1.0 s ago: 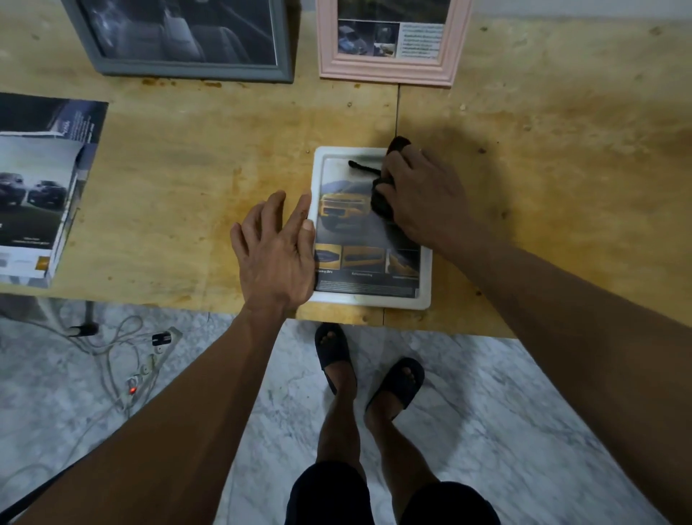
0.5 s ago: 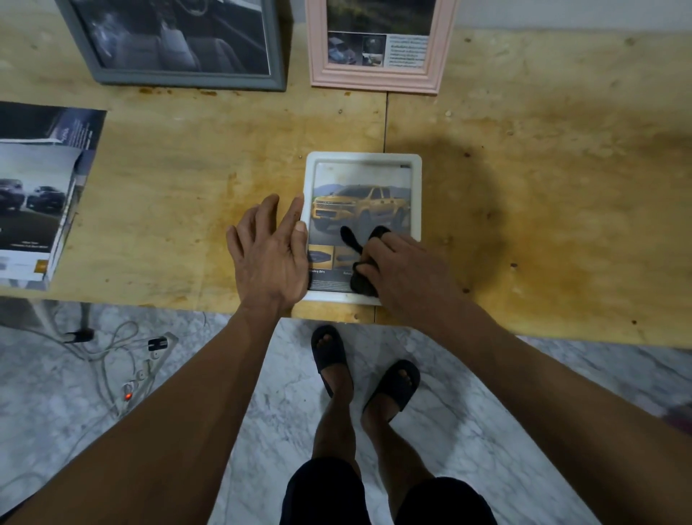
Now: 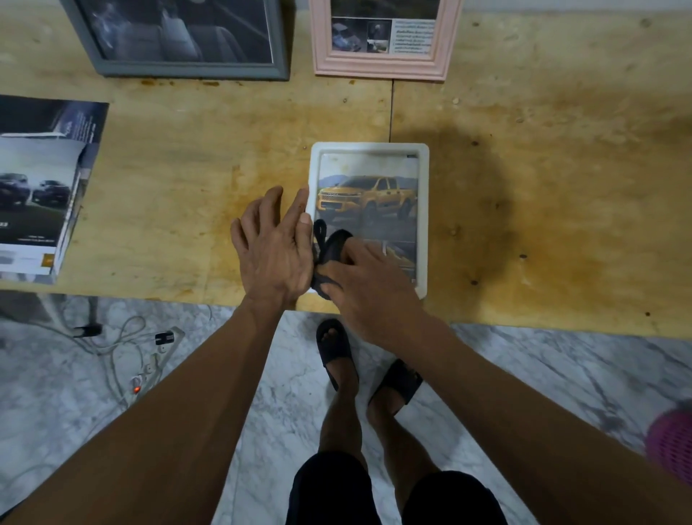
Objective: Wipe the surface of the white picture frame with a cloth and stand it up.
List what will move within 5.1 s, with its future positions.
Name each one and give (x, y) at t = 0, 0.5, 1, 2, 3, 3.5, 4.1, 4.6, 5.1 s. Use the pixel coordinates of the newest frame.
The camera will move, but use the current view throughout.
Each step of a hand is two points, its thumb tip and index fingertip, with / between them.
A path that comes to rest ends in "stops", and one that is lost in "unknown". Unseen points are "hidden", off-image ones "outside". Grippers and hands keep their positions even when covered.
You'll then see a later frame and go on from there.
black cloth: (330, 260) (405, 223) (374, 155) (388, 253) (362, 225) (376, 268) (474, 190) (483, 214) (490, 222)
right hand: (327, 282)/(326, 273) (407, 209)/(407, 206) (365, 177)/(365, 164) (402, 274)/(395, 258) (366, 236)/(370, 231) (385, 267)/(395, 278) (494, 187)/(504, 191) (482, 223)/(508, 198) (477, 237)/(524, 209)

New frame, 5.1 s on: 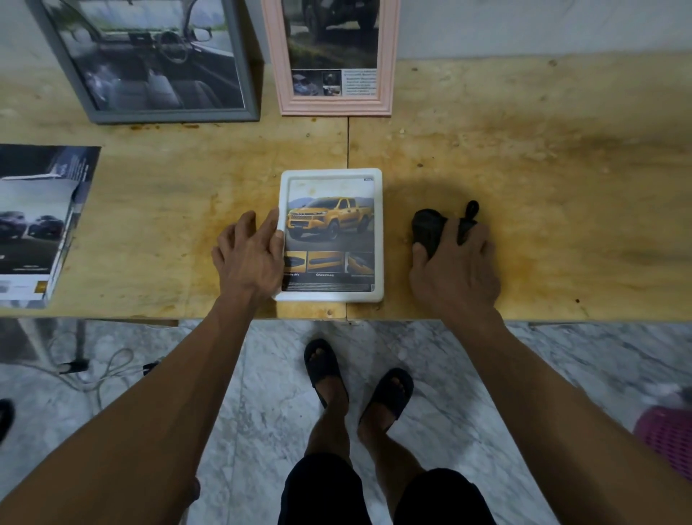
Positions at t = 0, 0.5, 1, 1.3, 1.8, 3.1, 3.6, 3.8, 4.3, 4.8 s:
white picture frame: (330, 234) (327, 242) (343, 176) (346, 108) (388, 95) (490, 20) (490, 30) (486, 34) stops
black cloth: (441, 231) (430, 269) stops
left hand: (277, 232)/(273, 210) (277, 229)/(281, 234) (267, 144)/(285, 185) (240, 57)/(268, 120) outside/(346, 20) outside outside/(449, 29) outside/(449, 27) outside/(457, 18) outside/(457, 13)
right hand: (422, 242)/(460, 216) (375, 248)/(378, 246) (440, 161)/(424, 165) (485, 84)/(466, 83) (521, 105)/(502, 99) outside/(533, 16) outside/(537, 2) outside/(529, 11) outside/(531, 23) (561, 15)/(525, 37)

